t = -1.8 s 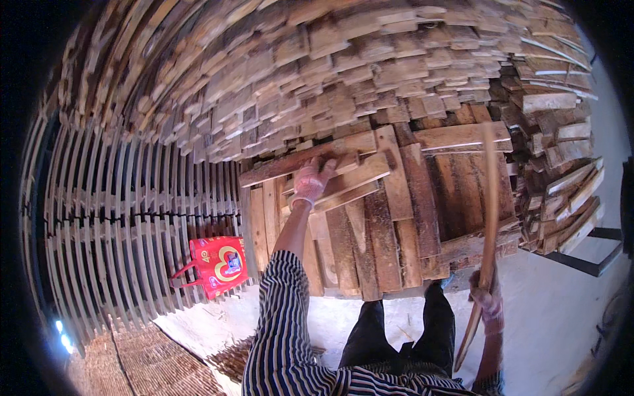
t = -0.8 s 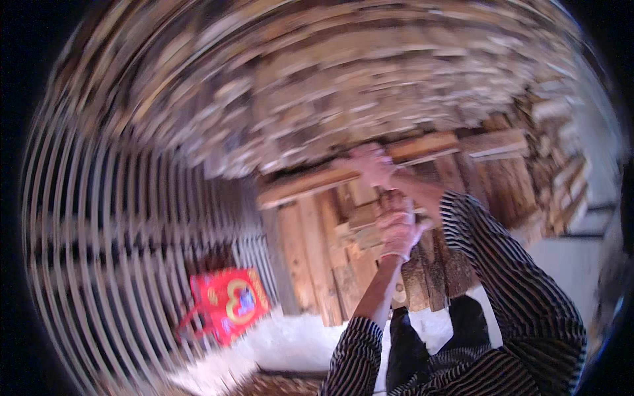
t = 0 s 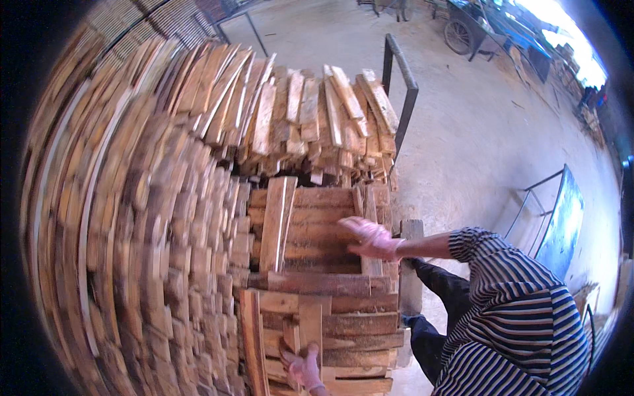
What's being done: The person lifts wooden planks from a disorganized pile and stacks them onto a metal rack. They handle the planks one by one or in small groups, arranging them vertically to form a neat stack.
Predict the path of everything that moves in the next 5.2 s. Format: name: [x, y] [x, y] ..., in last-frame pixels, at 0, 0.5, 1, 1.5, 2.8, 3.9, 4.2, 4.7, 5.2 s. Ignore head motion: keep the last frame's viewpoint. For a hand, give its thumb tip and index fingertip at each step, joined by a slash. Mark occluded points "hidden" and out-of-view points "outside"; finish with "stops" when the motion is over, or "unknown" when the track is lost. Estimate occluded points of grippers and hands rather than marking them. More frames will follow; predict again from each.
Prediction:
long pale plank: [332, 107] [332, 107] [332, 107] [345, 103] [224, 154] [362, 327] [346, 295] [342, 316] [345, 309]
short golden plank: [347, 94] [350, 77] [370, 96] [365, 82] [265, 134] [318, 323] [302, 276] [278, 261] [291, 256]
flat brown plank: hidden hidden hidden [369, 105] [306, 182] [306, 205] [316, 205] stops
left hand: [312, 347]/[279, 349] [315, 285]/[277, 290] [352, 149]/[320, 142] [371, 134]/[350, 140] [321, 191]/[279, 190] [330, 334]/[337, 315] [368, 291]/[348, 282] [337, 316]/[331, 307] [325, 327]/[329, 302]
right hand: [349, 251]/[339, 223] [342, 117]/[360, 101] [359, 120]/[372, 121] [363, 119]/[369, 127] [347, 233]/[323, 207] [330, 221]/[313, 198] [344, 289]/[322, 269] [306, 276]/[291, 263] [319, 218]/[307, 200]

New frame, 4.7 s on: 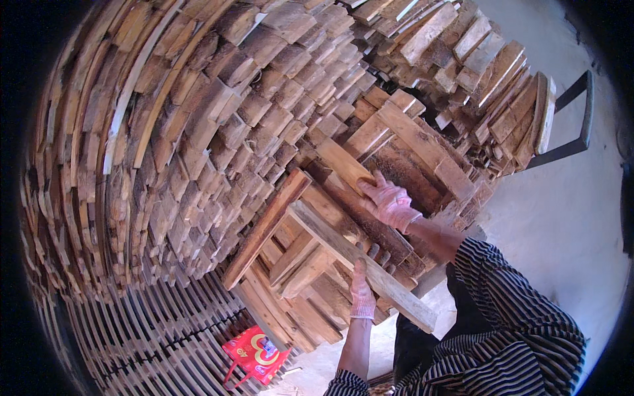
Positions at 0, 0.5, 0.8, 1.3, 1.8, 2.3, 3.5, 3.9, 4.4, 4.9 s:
long pale plank: [362, 265] [369, 264] [382, 220] [364, 241] [366, 241] hidden hidden hidden hidden hidden
short golden plank: [352, 171] [365, 175] stops
flat brown plank: [426, 148] [422, 147] [414, 207] [405, 177] [401, 187] hidden hidden hidden [415, 181] hidden
pair of light tan planks: [543, 113] [543, 113] [543, 113] [543, 113] [543, 113] [544, 112] [529, 96] [522, 149] [445, 155] [406, 170]
left hand: [358, 260]/[361, 244] [340, 262]/[363, 241] [360, 211]/[380, 196] [383, 212]/[351, 190] [382, 196]/[350, 185] [535, 139]/[521, 129] [529, 107]/[516, 99] [516, 217]/[506, 192] [470, 239]/[445, 203] [393, 198]/[357, 178]
right hand: [365, 200]/[362, 178] [419, 160]/[421, 136] [409, 241]/[413, 192] [409, 203]/[406, 179] [403, 213]/[394, 188] [496, 209]/[501, 198] [524, 185]/[524, 176] [525, 153]/[524, 157] [450, 190]/[454, 149] [408, 180]/[401, 156]

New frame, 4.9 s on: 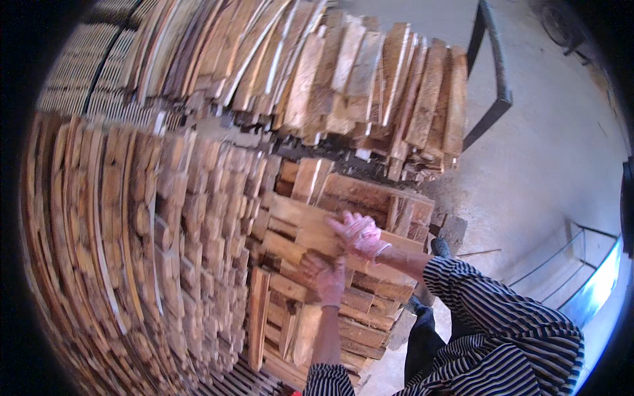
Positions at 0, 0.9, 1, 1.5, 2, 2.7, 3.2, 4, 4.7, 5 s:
pair of light tan planks: [339, 230] [353, 232] [353, 232] [353, 232] [353, 232] hidden hidden hidden hidden hidden
pair of pale greyish planks: [359, 59] [372, 77] [385, 101] [403, 245] [370, 264] [340, 212] [346, 216] [339, 218] stops
wide brown plank: hidden hidden hidden [370, 62] [370, 62] [370, 62] [370, 62] [378, 66] [412, 133] [398, 187]
left hand: [342, 255]/[305, 253] [387, 120]/[370, 117] [406, 155]/[389, 147] [356, 225]/[382, 206] [330, 262]/[356, 235] [343, 238]/[304, 223] [321, 189]/[298, 189] [375, 117]/[352, 107] [443, 193]/[427, 186] [466, 257]/[443, 240]
right hand: [345, 237]/[329, 220] [412, 167]/[416, 146] [410, 146]/[419, 132] [421, 255]/[409, 240] [390, 299]/[376, 255] [331, 209]/[316, 191] [329, 192]/[329, 170] [427, 153]/[422, 126] [409, 117]/[402, 117] [399, 197]/[396, 163]

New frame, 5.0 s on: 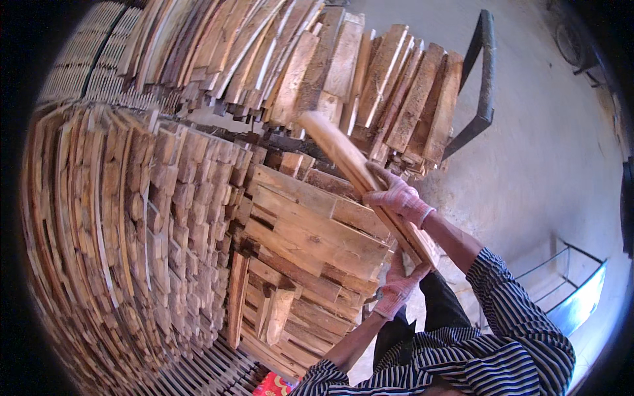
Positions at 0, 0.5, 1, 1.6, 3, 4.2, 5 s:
wide brown plank: [369, 190] [318, 179] [314, 178] [329, 183] stops
bunch of long curved planks: hidden hidden hidden hidden [412, 97] [443, 119] [412, 161]
left hand: [428, 263]/[410, 242] [359, 256]/[312, 239] [320, 285]/[276, 272] [282, 313]/[261, 302] [340, 199]/[309, 185] [405, 148]/[393, 126] [419, 138]/[414, 150]
right hand: [367, 199]/[371, 166] [326, 181]/[311, 169] [327, 179]/[315, 156] [356, 331]/[351, 309] [389, 148]/[419, 136] [437, 173]/[437, 159] [415, 242]/[419, 220]

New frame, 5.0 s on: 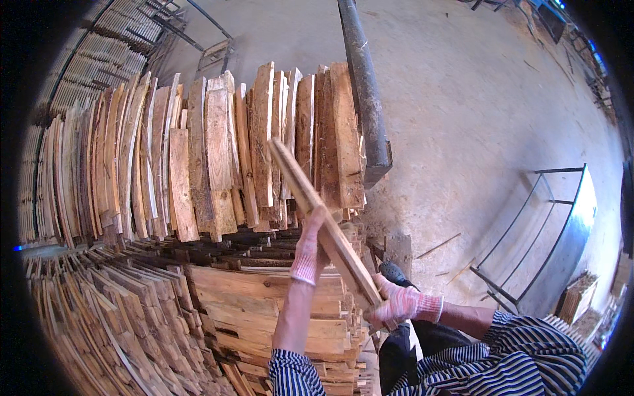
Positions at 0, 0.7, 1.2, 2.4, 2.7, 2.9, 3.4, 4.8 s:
bunch of long curved planks: [327, 233] [277, 323] [280, 324] outside outside outside [382, 348] [368, 394]
bark-edged brown plank: [346, 134] [348, 127] [340, 132] outside outside outside outside outside
left hand: [319, 211]/[328, 210] [281, 338]/[291, 315] [280, 333]/[291, 314] outside outside outside outside outside
right hand: [364, 319]/[364, 285] [339, 152]/[360, 139] [325, 193]/[352, 154] outside outside outside [395, 357]/[387, 352] outside/[371, 395]

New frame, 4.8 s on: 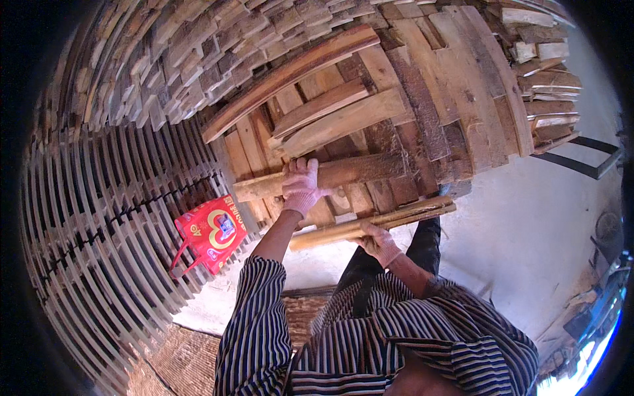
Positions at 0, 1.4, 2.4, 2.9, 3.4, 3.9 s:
bunch of long curved planks: [371, 224] [468, 148] [482, 143] stops
bark-edged brown plank: [322, 175] [313, 189] [301, 188] stops
narrow grey-brown plank: hidden hidden [578, 122] [564, 113] [562, 112] [569, 141]
left hand: [330, 193]/[312, 162] [312, 207]/[301, 181] [488, 96]/[477, 74] [522, 126]/[525, 97] [521, 117]/[520, 100] [533, 90]/[534, 66]
right hand: [363, 231]/[359, 228] [466, 142]/[461, 137] [431, 138]/[431, 131] [482, 180]/[485, 161] [532, 155]/[536, 149] [547, 146]/[537, 142]

